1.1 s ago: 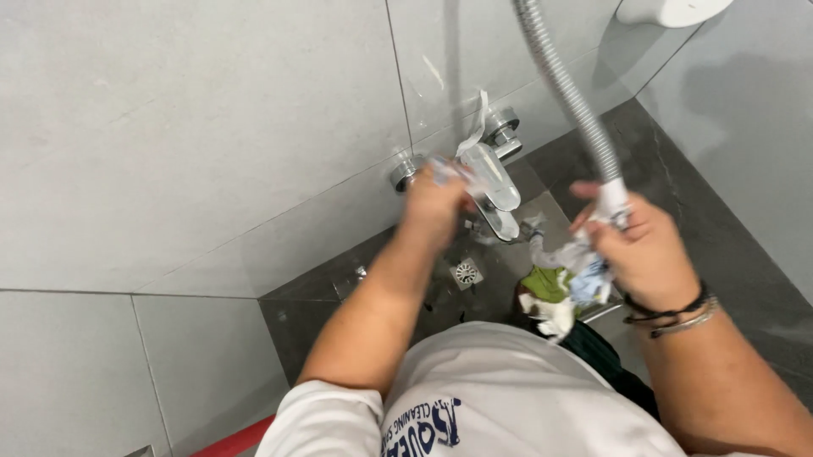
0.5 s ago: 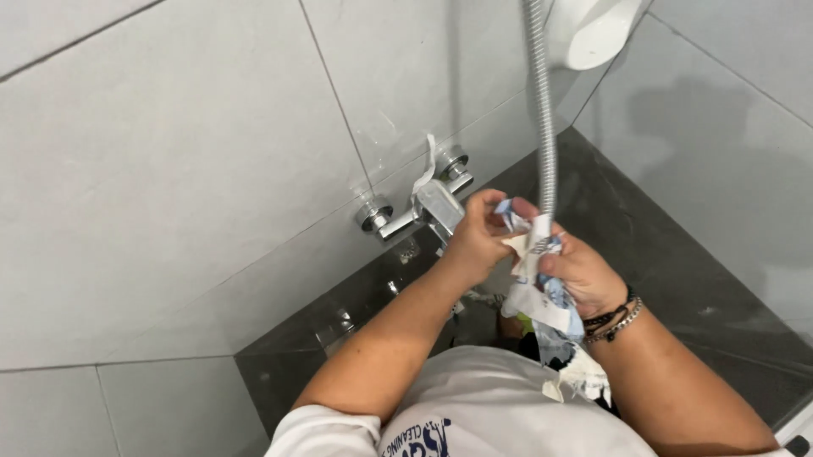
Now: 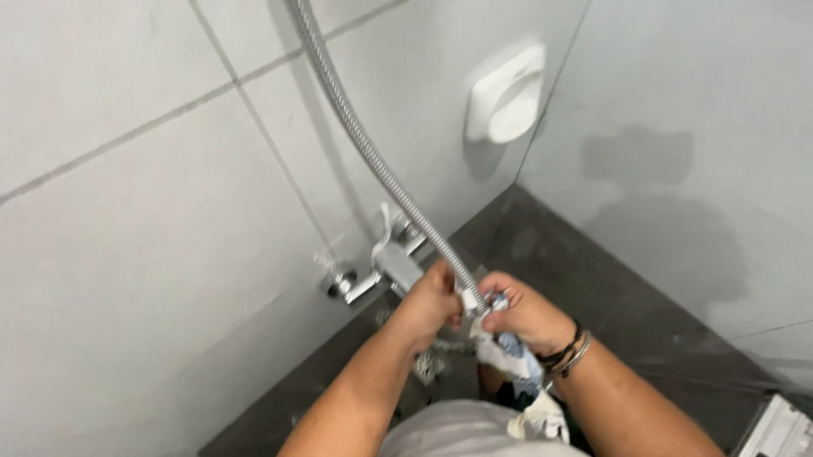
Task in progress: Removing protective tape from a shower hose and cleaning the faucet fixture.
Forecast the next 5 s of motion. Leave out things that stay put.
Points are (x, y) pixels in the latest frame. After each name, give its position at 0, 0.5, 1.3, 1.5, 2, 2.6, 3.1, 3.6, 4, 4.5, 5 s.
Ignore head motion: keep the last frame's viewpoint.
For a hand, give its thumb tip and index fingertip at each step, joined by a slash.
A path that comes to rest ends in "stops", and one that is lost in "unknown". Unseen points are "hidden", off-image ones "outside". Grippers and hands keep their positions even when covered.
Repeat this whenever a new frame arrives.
chrome flexible shower hose: (379, 168) (385, 95) (352, 94) (333, 105) (304, 196) (379, 222) (393, 228) (394, 230) (413, 226) (371, 223) (375, 233)
bunch of crumpled white and blue tape scraps: (518, 366) (473, 320) (464, 329) (458, 316) (479, 334) (459, 353) (458, 345) (448, 338) (463, 344) (541, 362) (497, 367)
left hand: (470, 304)/(473, 273) (443, 286)/(453, 275) (425, 290)/(441, 281) (416, 274)/(420, 261) (359, 237)/(348, 232) (403, 245)/(389, 239) (430, 286)/(438, 275) (434, 280)/(433, 286) (443, 274)/(442, 284) (417, 275)/(421, 271) (415, 279)/(422, 274)
right hand: (482, 326)/(477, 297) (452, 281)/(453, 254) (436, 297)/(427, 288) (442, 274)/(441, 270) (479, 275)/(474, 275) (443, 317)/(442, 304) (446, 312)/(443, 293) (445, 318)/(442, 306) (463, 332)/(458, 322) (524, 293)/(522, 289) (463, 312)/(464, 311)

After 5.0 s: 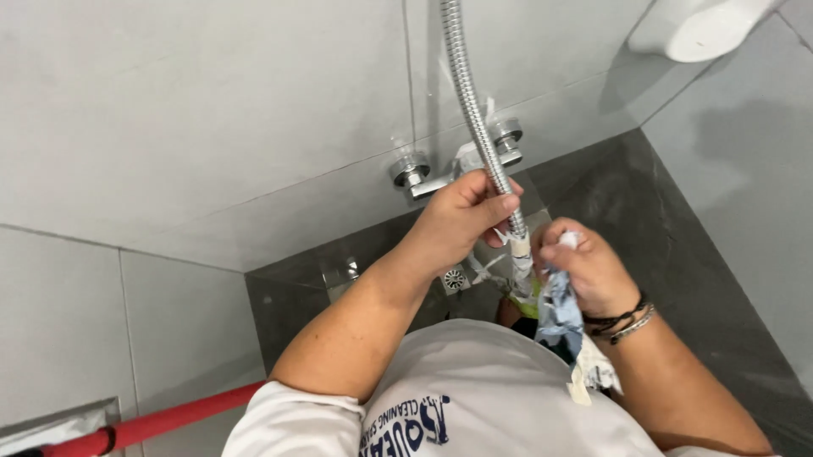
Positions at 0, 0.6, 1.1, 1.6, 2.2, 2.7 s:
chrome flexible shower hose: (478, 127) (526, 142) (491, 140) (572, 117) (501, 141) (514, 113)
bunch of crumpled white and blue tape scraps: (565, 320) (562, 319) (560, 332) (558, 282) (560, 329) (554, 274)
left hand: (511, 199)/(518, 195) (510, 248)/(512, 222) (506, 253)/(499, 249) (524, 306)/(516, 296) (515, 264)/(509, 250) (525, 307)/(516, 301)
right hand: (545, 250)/(547, 249) (531, 271)/(522, 269) (532, 262)/(512, 267) (562, 213)/(552, 221) (523, 288)/(520, 278) (524, 215)/(546, 222)

